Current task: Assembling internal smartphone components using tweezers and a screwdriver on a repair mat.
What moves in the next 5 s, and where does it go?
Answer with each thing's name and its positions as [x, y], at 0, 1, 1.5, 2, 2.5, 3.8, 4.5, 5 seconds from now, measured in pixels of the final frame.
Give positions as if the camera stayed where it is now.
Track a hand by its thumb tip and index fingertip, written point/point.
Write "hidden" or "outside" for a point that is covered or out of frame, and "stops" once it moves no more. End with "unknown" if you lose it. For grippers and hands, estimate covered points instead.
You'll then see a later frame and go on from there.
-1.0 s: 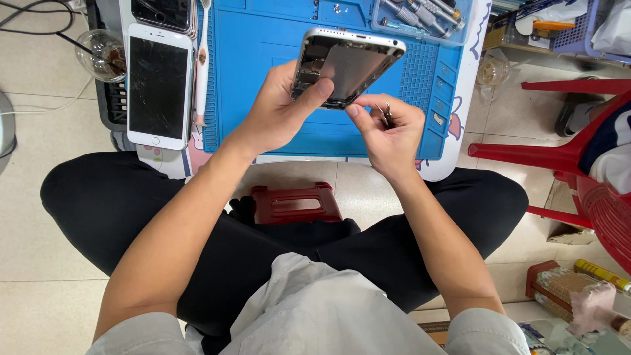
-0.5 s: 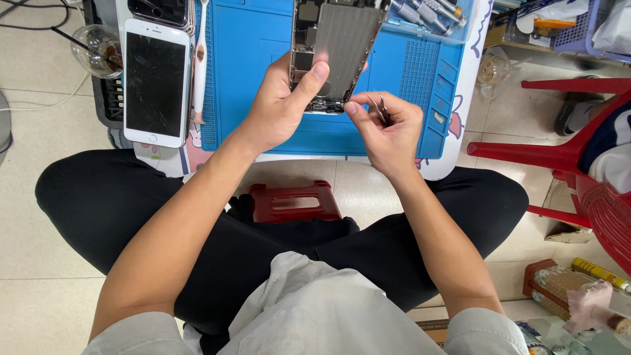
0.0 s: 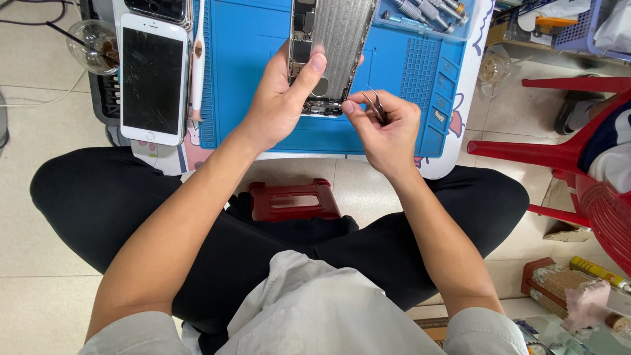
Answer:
opened silver smartphone housing: [330, 47] [351, 83] [323, 51] [308, 68] [321, 79] [323, 110] [317, 100] [319, 101]
curved metal tweezers: [379, 109] [389, 112] [381, 101] [393, 65] [394, 53] [341, 45] [343, 46] [359, 57]
left hand: [324, 57]/[333, 58] [334, 90]/[343, 94] [324, 74]/[319, 32] [299, 80]/[297, 71] [304, 89]/[308, 72] [324, 116]/[324, 107] [330, 110]/[334, 104] [323, 106]/[328, 113]
right hand: [348, 102]/[348, 107] [355, 101]/[359, 103] [357, 92]/[357, 95] [383, 70]/[379, 59] [386, 60]/[393, 41] [335, 40]/[332, 32] [333, 40]/[331, 32] [347, 48]/[344, 42]

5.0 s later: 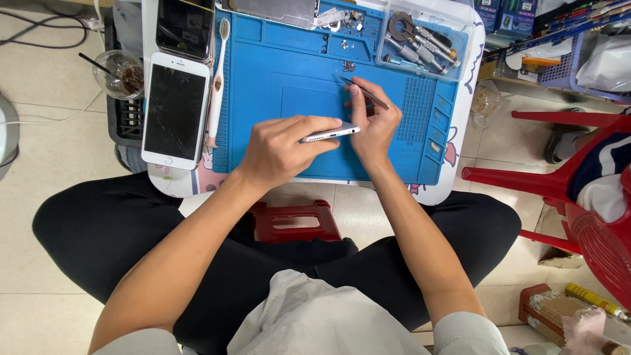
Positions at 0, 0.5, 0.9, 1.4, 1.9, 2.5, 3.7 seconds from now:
opened silver smartphone housing: [329, 133] [330, 116] [348, 123] [347, 124] [339, 110] stops
curved metal tweezers: [365, 93] [402, 139] [392, 143] [394, 141] [390, 159] [382, 158] [380, 159]
left hand: [333, 137]/[337, 144] [332, 125]/[343, 122] [348, 136]/[354, 136] [352, 132]/[348, 141] [343, 124]/[345, 128] stops
right hand: [354, 85]/[351, 79] [384, 137]/[380, 132] [379, 144]/[371, 138] [377, 142]/[370, 138] [373, 145]/[365, 149] [365, 142]/[358, 147] [364, 143]/[356, 146]

